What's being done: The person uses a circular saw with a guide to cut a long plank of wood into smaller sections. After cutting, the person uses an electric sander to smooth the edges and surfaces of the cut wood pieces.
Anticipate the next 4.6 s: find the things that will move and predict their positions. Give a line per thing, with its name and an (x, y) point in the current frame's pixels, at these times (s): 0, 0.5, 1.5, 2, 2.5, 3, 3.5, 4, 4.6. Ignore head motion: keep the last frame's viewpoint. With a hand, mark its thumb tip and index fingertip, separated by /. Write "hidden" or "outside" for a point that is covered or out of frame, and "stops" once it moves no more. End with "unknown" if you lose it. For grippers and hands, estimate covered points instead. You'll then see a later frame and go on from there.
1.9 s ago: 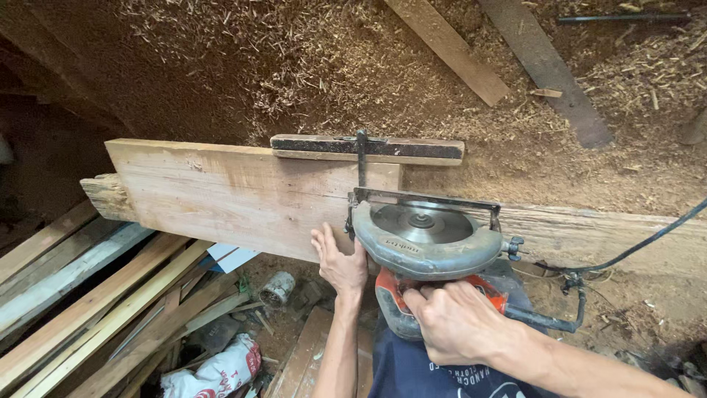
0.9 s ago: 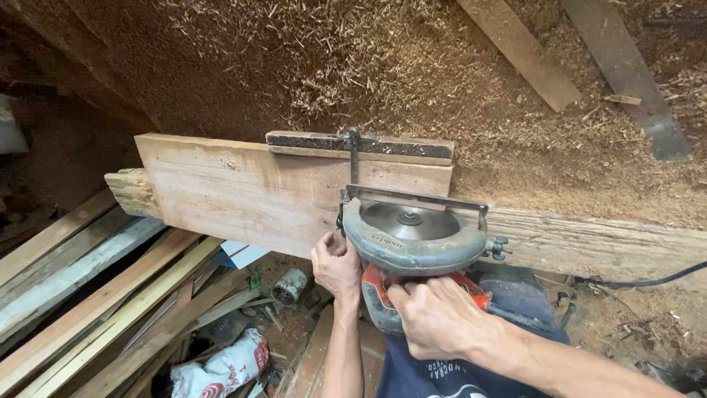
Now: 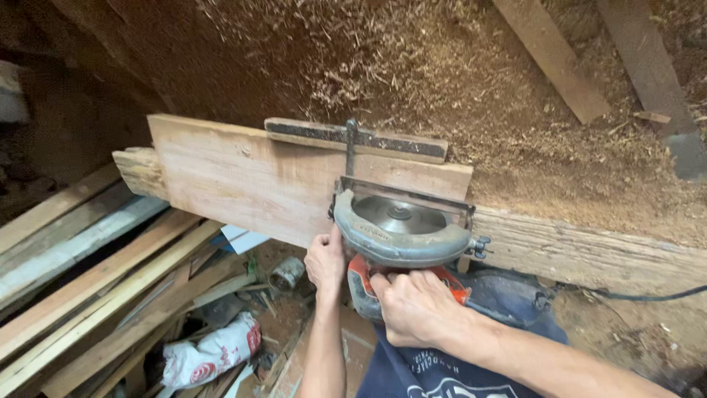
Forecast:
circular saw with edge guide: (400, 235) (398, 239) (395, 237) (392, 231) (381, 232) (340, 243) (337, 240) (329, 231) (315, 236)
left hand: (338, 228)/(335, 241) (338, 223)/(341, 236) (338, 215)/(307, 210) (335, 211)/(312, 213) (336, 206)/(310, 204) (349, 185)/(313, 168) (348, 187)/(312, 166) (341, 182)/(313, 166) (333, 179)/(305, 165)
right hand: (396, 311)/(386, 287) (392, 311)/(380, 287) (387, 310)/(377, 282) (385, 304)/(378, 286) (377, 298)/(367, 273) (352, 278)/(343, 241) (355, 276)/(347, 246) (348, 266)/(339, 236) (333, 268)/(323, 238)

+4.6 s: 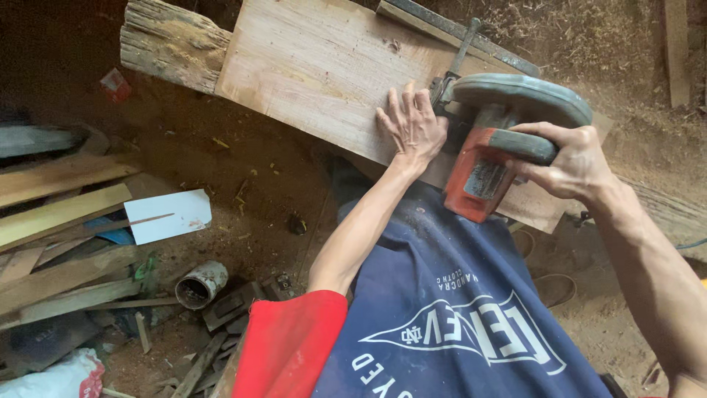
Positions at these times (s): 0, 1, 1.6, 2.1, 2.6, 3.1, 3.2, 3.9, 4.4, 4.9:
circular saw with edge guide: (503, 130) (482, 106) (479, 98) (473, 93) (468, 91) (474, 90) (475, 88) (487, 85) (490, 100) (413, 123)
left hand: (438, 118)/(424, 92) (419, 103)/(403, 79) (417, 99)/(399, 74) (414, 96)/(395, 72) (413, 95)/(393, 71) (412, 93)/(393, 72) (414, 93)/(392, 71) (406, 94)/(376, 75) (382, 93)/(360, 87) (375, 103)/(353, 95)
right hand: (510, 165)/(512, 134) (491, 139)/(489, 108) (491, 133)/(488, 100) (488, 128)/(486, 95) (484, 124)/(481, 93) (488, 121)/(486, 89) (489, 123)/(487, 90) (486, 124)/(480, 89) (493, 146)/(511, 104) (583, 223)/(577, 226)

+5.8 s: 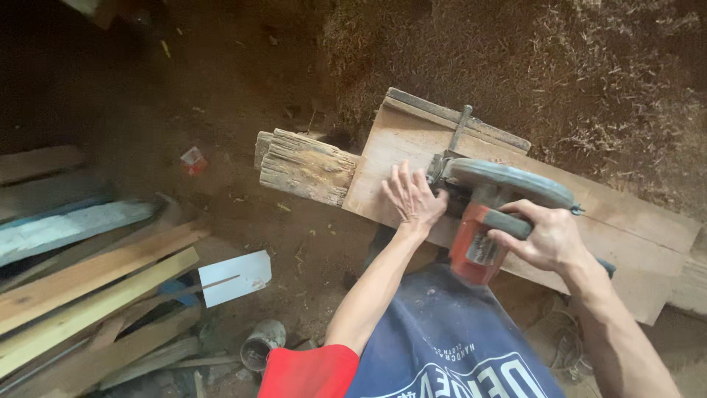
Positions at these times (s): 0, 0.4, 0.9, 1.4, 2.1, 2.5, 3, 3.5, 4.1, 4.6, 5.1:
circular saw with edge guide: (497, 205) (476, 201) (473, 202) (465, 199) (457, 197) (458, 199) (459, 200) (450, 195) stops
left hand: (441, 191)/(420, 171) (430, 188)/(415, 169) (428, 189)/(410, 168) (421, 181)/(405, 163) (414, 182)/(399, 161) (413, 183)/(397, 161) (412, 188)/(394, 163) (399, 184)/(383, 163) (399, 176)/(382, 153) (400, 165)/(380, 150) (394, 170)/(381, 148)
right hand: (494, 237)/(504, 208) (483, 230)/(493, 208) (481, 230)/(493, 207) (479, 224)/(492, 205) (465, 221)/(472, 201) (465, 226)/(474, 205) (460, 232)/(469, 209) (451, 226)/(460, 202) (448, 220)/(456, 196) (449, 217)/(457, 191) (452, 228)/(459, 198)

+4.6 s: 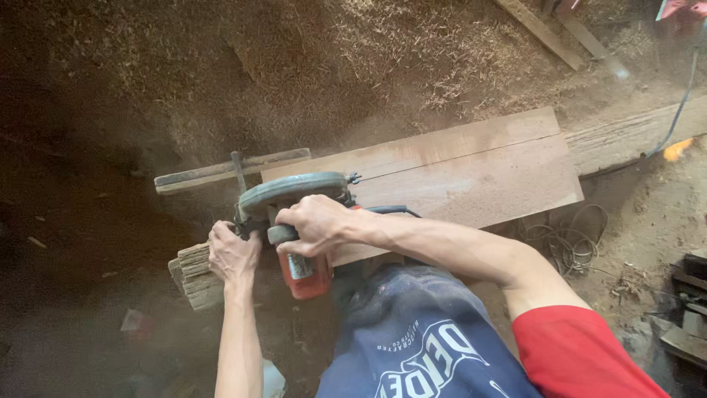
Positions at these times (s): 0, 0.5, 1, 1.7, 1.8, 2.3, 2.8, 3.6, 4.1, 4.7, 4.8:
circular saw with edge guide: (293, 219) (309, 224) (317, 226) (319, 228) (317, 224) (370, 236) outside outside outside outside outside
wide pale wooden plank: (425, 201) (425, 201) (425, 201) (425, 201) (425, 201) (425, 201) (425, 201) (457, 205) (437, 193) (442, 223) (448, 226)
left hand: (254, 226)/(229, 225) (255, 231)/(230, 223) (257, 231)/(233, 223) (259, 232)/(231, 224) (256, 231)/(229, 222) (275, 224)/(256, 213) (396, 227)/(374, 226) (573, 201)/(527, 187) (547, 199)/(503, 229) (559, 218)/(531, 244) (566, 217)/(539, 241)
right hand: (283, 251)/(282, 225) (290, 258)/(288, 229) (292, 260)/(295, 235) (293, 262)/(296, 237) (292, 259)/(291, 232) (373, 258)/(360, 241) (610, 261)/(600, 226) outside outside outside outside

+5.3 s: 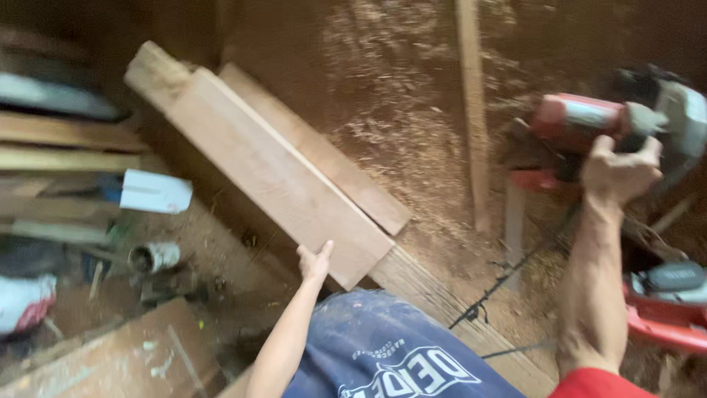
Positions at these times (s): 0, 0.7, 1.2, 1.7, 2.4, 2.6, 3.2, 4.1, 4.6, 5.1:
circular saw with edge guide: (627, 124) (511, 136) stops
wide pale wooden plank: (278, 177) (262, 177) (260, 170) (255, 171) (200, 204) (175, 205) (202, 200) (156, 226) (90, 257) outside
narrow wooden offcut strip: (317, 149) (308, 144) (315, 111) outside (351, 52) stops
red and grey electric planer/sander: (668, 307) (668, 307) (668, 307) (668, 307) (668, 307) (668, 307) (668, 307) (579, 329) (444, 316) (355, 290)
left hand: (331, 243)/(305, 246) (329, 235)/(302, 235) (334, 225)/(305, 225) (333, 229)/(310, 230) (251, 271)/(232, 249) (260, 258)/(242, 244) (315, 227)/(275, 219) (327, 260)/(277, 245) (312, 264)/(269, 249) (136, 182)/(102, 152)
right hand: (614, 146)/(635, 129) (358, 204)/(386, 193) (406, 175)/(421, 195) (418, 106)/(428, 110) (288, 284)/(302, 296) (284, 278)/(300, 278) (329, 282)/(352, 264) (594, 299)/(584, 291) (437, 298)/(436, 287) (346, 275)/(345, 259)

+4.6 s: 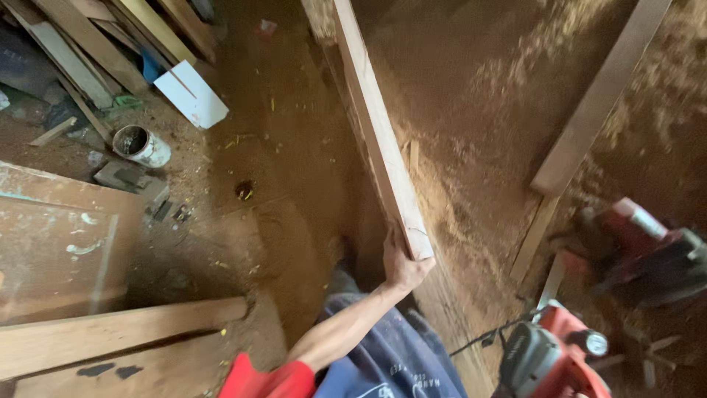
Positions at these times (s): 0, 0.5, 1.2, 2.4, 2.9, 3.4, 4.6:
wide pale wooden plank: (378, 133) (390, 30) (365, 142) (364, 180) stops
red and grey electric planer/sander: (550, 359) (506, 302) (484, 270) (386, 129) (403, 248) (401, 144) (371, 75)
left hand: (430, 252)/(393, 216) (463, 93)/(418, 45) (423, 237)/(394, 210) (406, 294)/(402, 274) (399, 306)/(400, 291) (429, 371)/(436, 362) (383, 284)/(383, 277)
right hand: (561, 341)/(552, 330) (521, 280)/(511, 265) (521, 297)/(510, 296) (406, 94)/(407, 112) (444, 277)/(445, 257) (417, 135)/(418, 133) (379, 33)/(385, 71)

